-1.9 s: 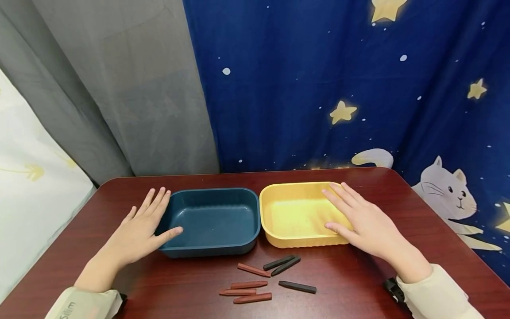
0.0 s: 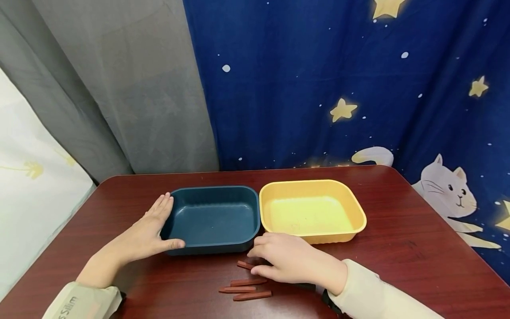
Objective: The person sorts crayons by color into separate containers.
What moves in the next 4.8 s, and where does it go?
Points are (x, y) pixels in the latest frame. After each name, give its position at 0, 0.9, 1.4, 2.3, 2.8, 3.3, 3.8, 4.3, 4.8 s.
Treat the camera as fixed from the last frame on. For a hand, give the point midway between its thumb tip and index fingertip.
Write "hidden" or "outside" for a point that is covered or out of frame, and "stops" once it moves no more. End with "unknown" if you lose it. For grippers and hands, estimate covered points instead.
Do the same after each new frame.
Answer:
red-brown crayon: (249, 267) (252, 267) (250, 273) (247, 269) (239, 249) (227, 231) (217, 223) (215, 226) (217, 230)
right hand: (246, 268) (250, 273) (252, 275) (249, 271) (241, 250) (226, 235) (215, 227) (213, 229) (216, 233)

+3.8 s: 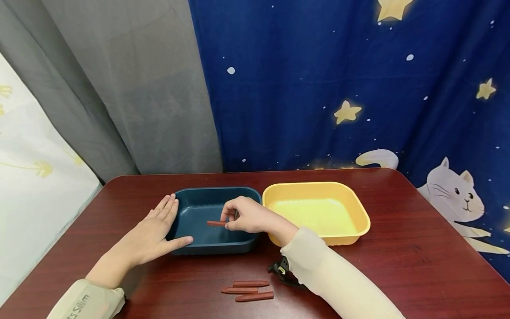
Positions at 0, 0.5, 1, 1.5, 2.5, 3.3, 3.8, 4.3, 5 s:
right hand: (218, 227) (216, 230) (219, 233) (220, 235) (231, 233) (246, 261) (243, 287) (242, 290) (243, 283)

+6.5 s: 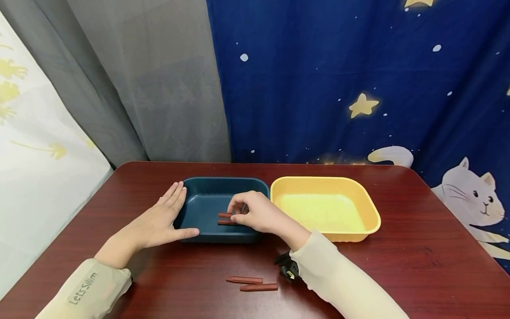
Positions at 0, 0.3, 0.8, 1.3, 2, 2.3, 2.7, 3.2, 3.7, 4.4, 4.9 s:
right hand: (225, 219) (219, 216) (216, 217) (220, 220) (221, 218) (222, 222) (224, 236) (231, 265) (234, 280) (235, 282) (237, 283)

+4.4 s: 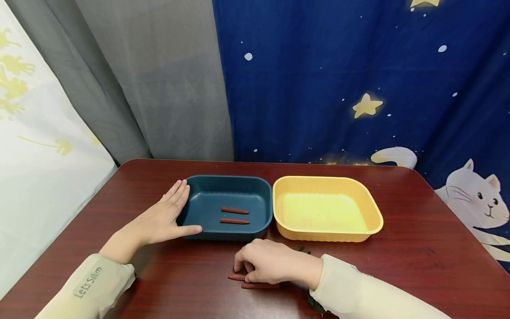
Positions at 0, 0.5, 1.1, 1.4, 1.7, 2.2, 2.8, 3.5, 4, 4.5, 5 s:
red-brown crayon: (242, 277) (242, 278) (240, 278) (239, 275) (236, 271) (232, 261) (231, 235) (229, 216) (226, 212) (228, 213) (230, 216)
right hand: (237, 280) (238, 281) (237, 281) (234, 278) (231, 274) (228, 263) (227, 237) (223, 218) (220, 213) (222, 214) (225, 215)

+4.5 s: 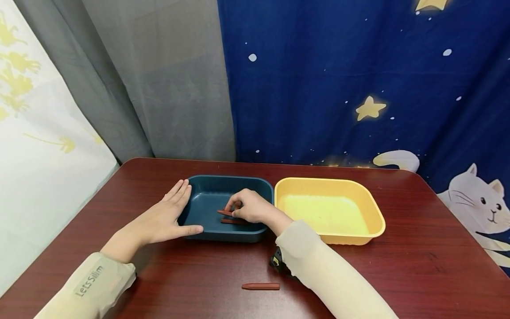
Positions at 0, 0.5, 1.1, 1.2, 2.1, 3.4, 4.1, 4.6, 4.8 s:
right hand: (224, 214) (226, 216) (226, 213) (228, 212) (255, 220) (254, 285) (258, 295) (259, 292) (258, 290)

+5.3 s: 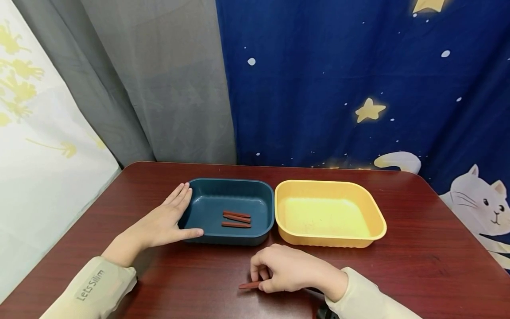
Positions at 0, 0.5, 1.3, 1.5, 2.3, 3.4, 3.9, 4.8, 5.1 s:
red-brown crayon: (254, 284) (250, 276) (242, 251) (239, 245) (233, 216) (226, 217) (229, 221) stops
right hand: (255, 288) (250, 280) (241, 255) (238, 248) (229, 220) (223, 220) (226, 221) (260, 225) (284, 218)

